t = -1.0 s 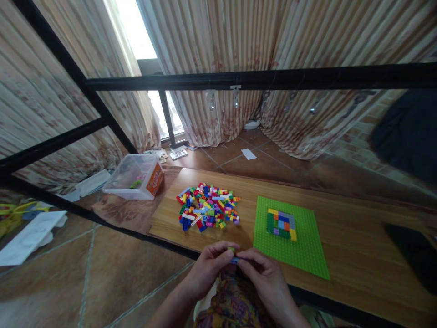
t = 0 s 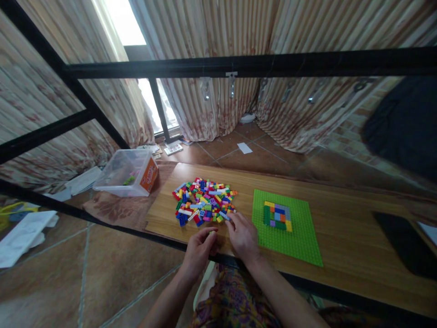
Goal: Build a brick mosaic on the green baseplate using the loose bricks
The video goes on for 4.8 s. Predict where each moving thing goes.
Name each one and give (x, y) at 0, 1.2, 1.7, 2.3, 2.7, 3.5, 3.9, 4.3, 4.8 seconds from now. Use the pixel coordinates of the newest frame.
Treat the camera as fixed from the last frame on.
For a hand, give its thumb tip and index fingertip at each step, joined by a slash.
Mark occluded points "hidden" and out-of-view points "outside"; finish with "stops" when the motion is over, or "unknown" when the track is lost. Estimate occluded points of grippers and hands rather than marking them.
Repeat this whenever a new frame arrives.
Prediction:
dark blue brick: hidden hidden hidden (205, 217) (216, 226) (249, 235) (248, 240) (254, 239) (277, 223)
left hand: (219, 232)/(218, 231) (214, 226)/(210, 219) (208, 224)/(205, 218) (204, 223)/(201, 217) (212, 224)/(211, 218) (211, 213)/(209, 209) (240, 234)/(237, 227) (255, 239)/(252, 233) (260, 235)/(260, 228)
right hand: (228, 221)/(224, 217) (225, 226)/(221, 218) (214, 221)/(211, 215) (210, 219)/(207, 219) (218, 228)/(212, 228) (251, 241)/(250, 237) (250, 248)/(248, 245) (256, 249)/(251, 245) (279, 229)/(277, 221)

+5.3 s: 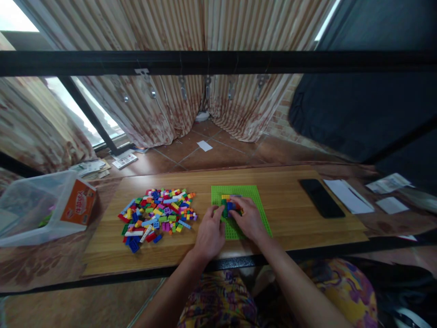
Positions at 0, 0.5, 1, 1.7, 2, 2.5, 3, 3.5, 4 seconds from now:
left hand: (221, 223)/(226, 207) (224, 224)/(228, 208) (224, 224)/(229, 208) (224, 223)/(230, 209) (225, 222)/(230, 209) (206, 239)/(212, 229) (177, 251)/(183, 247) (177, 252)/(182, 248) (145, 233)/(149, 226)
right hand: (232, 210)/(229, 198) (233, 209)/(226, 198) (236, 206)/(229, 202) (236, 212)/(226, 209) (233, 208)/(226, 209) (263, 218)/(258, 214) (216, 238)/(211, 237) (192, 236)/(185, 234) (194, 235)/(187, 236)

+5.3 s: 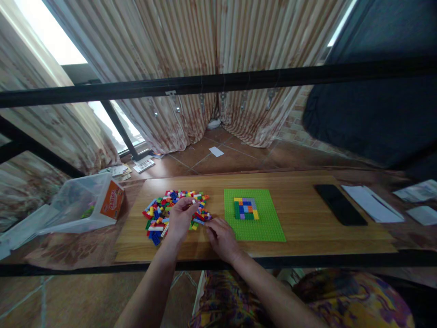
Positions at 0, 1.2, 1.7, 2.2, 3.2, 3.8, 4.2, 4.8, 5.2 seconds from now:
small white brick: (194, 201) (188, 215) (216, 211) (251, 211) stops
left hand: (198, 204)/(196, 202) (194, 217)/(190, 217) (215, 214)/(218, 213) (246, 211)/(250, 213) (247, 210)/(248, 215) (244, 211)/(249, 214) (236, 211)/(241, 205) (253, 228)/(252, 212) (250, 226)/(251, 212)
right hand: (208, 230)/(201, 229) (204, 215)/(200, 213) (246, 227)/(240, 225) (274, 224)/(269, 222) stops

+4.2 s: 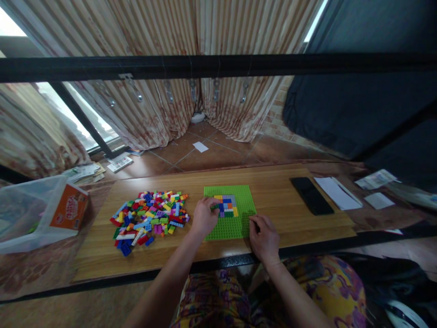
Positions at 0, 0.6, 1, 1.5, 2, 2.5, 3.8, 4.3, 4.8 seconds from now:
left hand: (216, 211)/(221, 205) (232, 228)/(232, 211) (230, 226)/(231, 211) (221, 232)/(220, 216) (228, 228)/(227, 213) (229, 228)/(228, 213) (223, 227)/(220, 210) (209, 248)/(211, 231) (183, 251)/(186, 237)
right hand: (253, 222)/(248, 219) (253, 222)/(249, 219) (252, 222)/(248, 220) (253, 222)/(249, 221) (253, 222)/(248, 220) (252, 223)/(249, 220) (252, 222)/(249, 221) (212, 197)/(216, 187) (209, 209)/(214, 194)

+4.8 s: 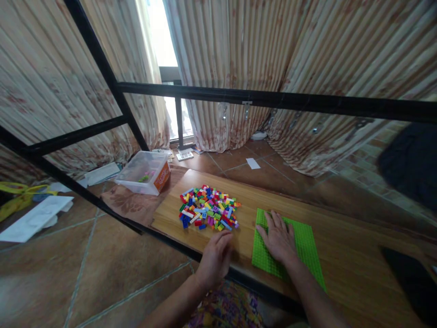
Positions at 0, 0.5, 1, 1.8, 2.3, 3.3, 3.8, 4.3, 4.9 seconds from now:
dark green brick: hidden hidden hidden (179, 201) (231, 254) (261, 275) (263, 275) (304, 254) (288, 229)
dark blue brick: hidden hidden hidden hidden (186, 223) (184, 219) (189, 215) (229, 232) (258, 227)
left hand: (229, 248)/(234, 238) (180, 226)/(179, 215) (182, 215)/(184, 202) (181, 205)/(181, 196) (230, 254)/(232, 241) (187, 224)/(180, 213) (192, 220)/(186, 210) (231, 235)/(230, 230) (254, 227)/(262, 227)
right hand: (258, 225)/(265, 213) (259, 225)/(266, 214) (259, 227)/(266, 216) (259, 227)/(265, 216) (232, 266)/(232, 243) (257, 279)/(256, 265) (261, 280)/(256, 263) (301, 258)/(302, 245) (293, 234)/(283, 215)

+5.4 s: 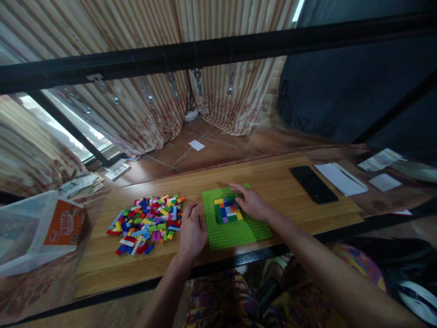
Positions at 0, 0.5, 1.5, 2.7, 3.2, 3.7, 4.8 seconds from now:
left hand: (198, 220)/(204, 207) (226, 202)/(229, 188) (227, 201)/(231, 191) (228, 201)/(233, 198) (227, 202)/(233, 198) (225, 203)/(230, 196) (227, 199)/(229, 202)
right hand: (238, 199)/(228, 185) (245, 197)/(238, 192) (245, 197)/(239, 195) (244, 198)/(239, 197) (243, 200)/(230, 198) (240, 207)/(232, 202) (244, 205)/(229, 199)

